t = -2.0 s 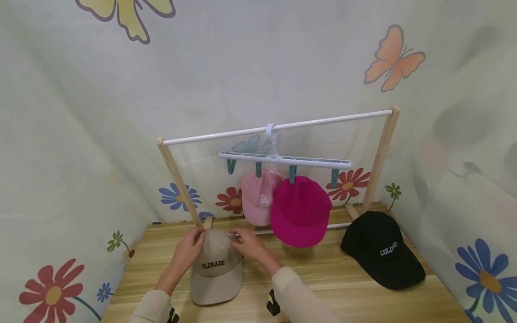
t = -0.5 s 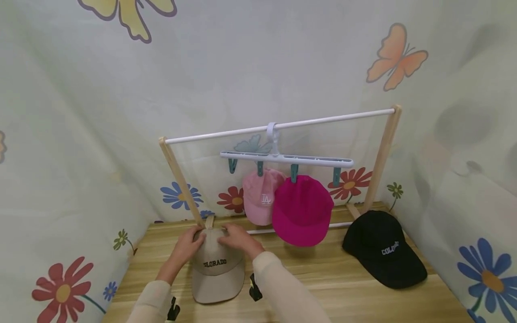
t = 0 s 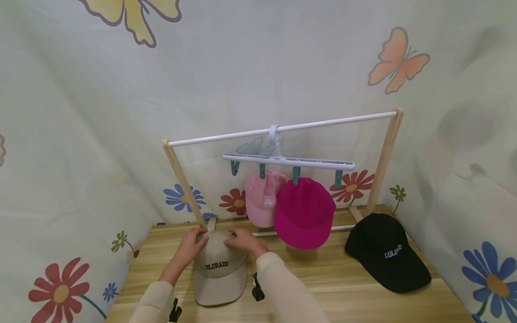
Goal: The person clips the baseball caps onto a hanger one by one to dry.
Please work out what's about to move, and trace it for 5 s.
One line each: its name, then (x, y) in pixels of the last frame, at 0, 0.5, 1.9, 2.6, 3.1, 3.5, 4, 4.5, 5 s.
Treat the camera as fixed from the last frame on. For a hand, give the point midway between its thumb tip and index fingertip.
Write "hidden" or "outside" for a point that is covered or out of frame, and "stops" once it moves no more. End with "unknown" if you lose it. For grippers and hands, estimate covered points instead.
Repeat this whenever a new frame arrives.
beige Colorado baseball cap: (220, 266) (220, 268) (222, 271) (224, 273) (225, 274) (226, 272) (228, 268) (231, 264) (232, 260)

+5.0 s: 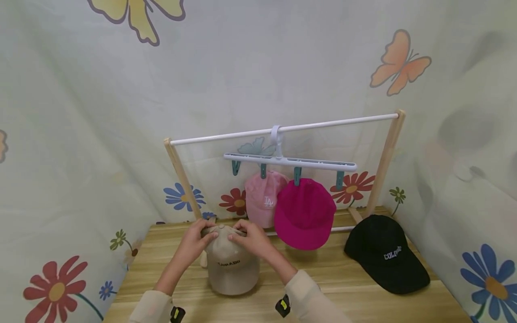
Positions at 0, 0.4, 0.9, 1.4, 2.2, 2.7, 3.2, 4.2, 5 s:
beige Colorado baseball cap: (232, 260) (233, 257) (235, 254) (235, 250) (234, 243) (233, 238) (237, 236) (241, 232) (244, 230)
left hand: (223, 228) (224, 226) (225, 224) (225, 221) (224, 212) (224, 206) (228, 204) (232, 198) (237, 193)
right hand: (236, 232) (238, 230) (239, 228) (238, 225) (236, 216) (236, 210) (239, 207) (243, 202) (246, 200)

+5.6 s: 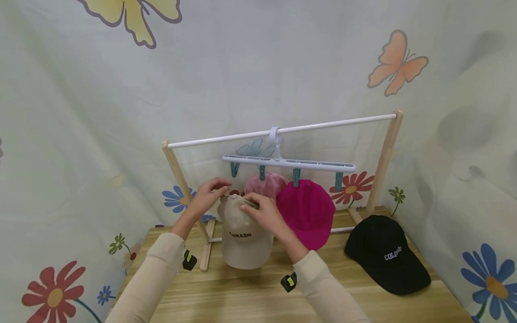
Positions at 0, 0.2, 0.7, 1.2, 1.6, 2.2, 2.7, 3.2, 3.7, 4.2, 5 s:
left hand: (234, 184) (234, 181) (233, 171) (236, 164) (238, 165) (238, 173) (239, 178) (239, 179) (239, 180) (238, 188) (234, 200)

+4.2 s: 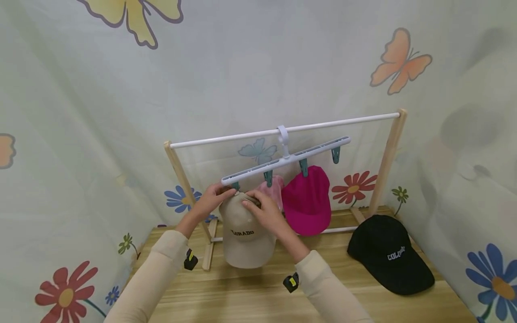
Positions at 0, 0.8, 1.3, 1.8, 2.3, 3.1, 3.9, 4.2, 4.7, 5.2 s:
left hand: (241, 188) (237, 200) (233, 188) (239, 183) (238, 181) (236, 180) stops

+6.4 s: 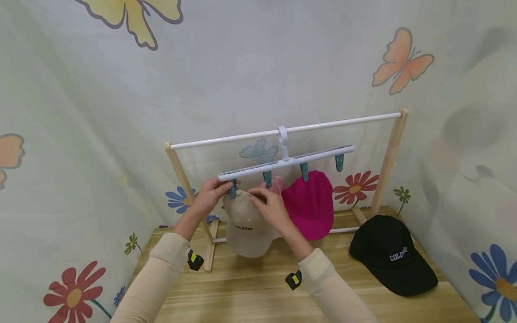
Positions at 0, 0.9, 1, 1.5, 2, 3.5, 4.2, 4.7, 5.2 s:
beige Colorado baseball cap: (248, 225) (253, 226) (253, 226) (260, 229) stops
left hand: (239, 181) (244, 183) (243, 184) (238, 191) (238, 209) (285, 240) (303, 238) (315, 237) (328, 240)
right hand: (253, 194) (258, 199) (258, 201) (262, 210) (270, 224) (307, 233) (329, 230) (345, 226) (360, 225)

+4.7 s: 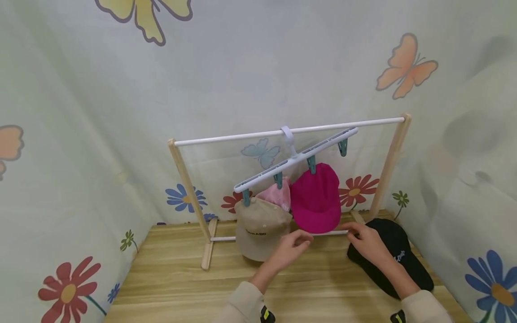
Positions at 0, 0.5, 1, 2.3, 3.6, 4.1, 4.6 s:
left hand: (314, 237) (328, 242) (337, 244) (355, 236) (361, 232) (364, 232) (368, 237)
right hand: (345, 228) (359, 228) (374, 224) (386, 218) (379, 221) (378, 222) (376, 226)

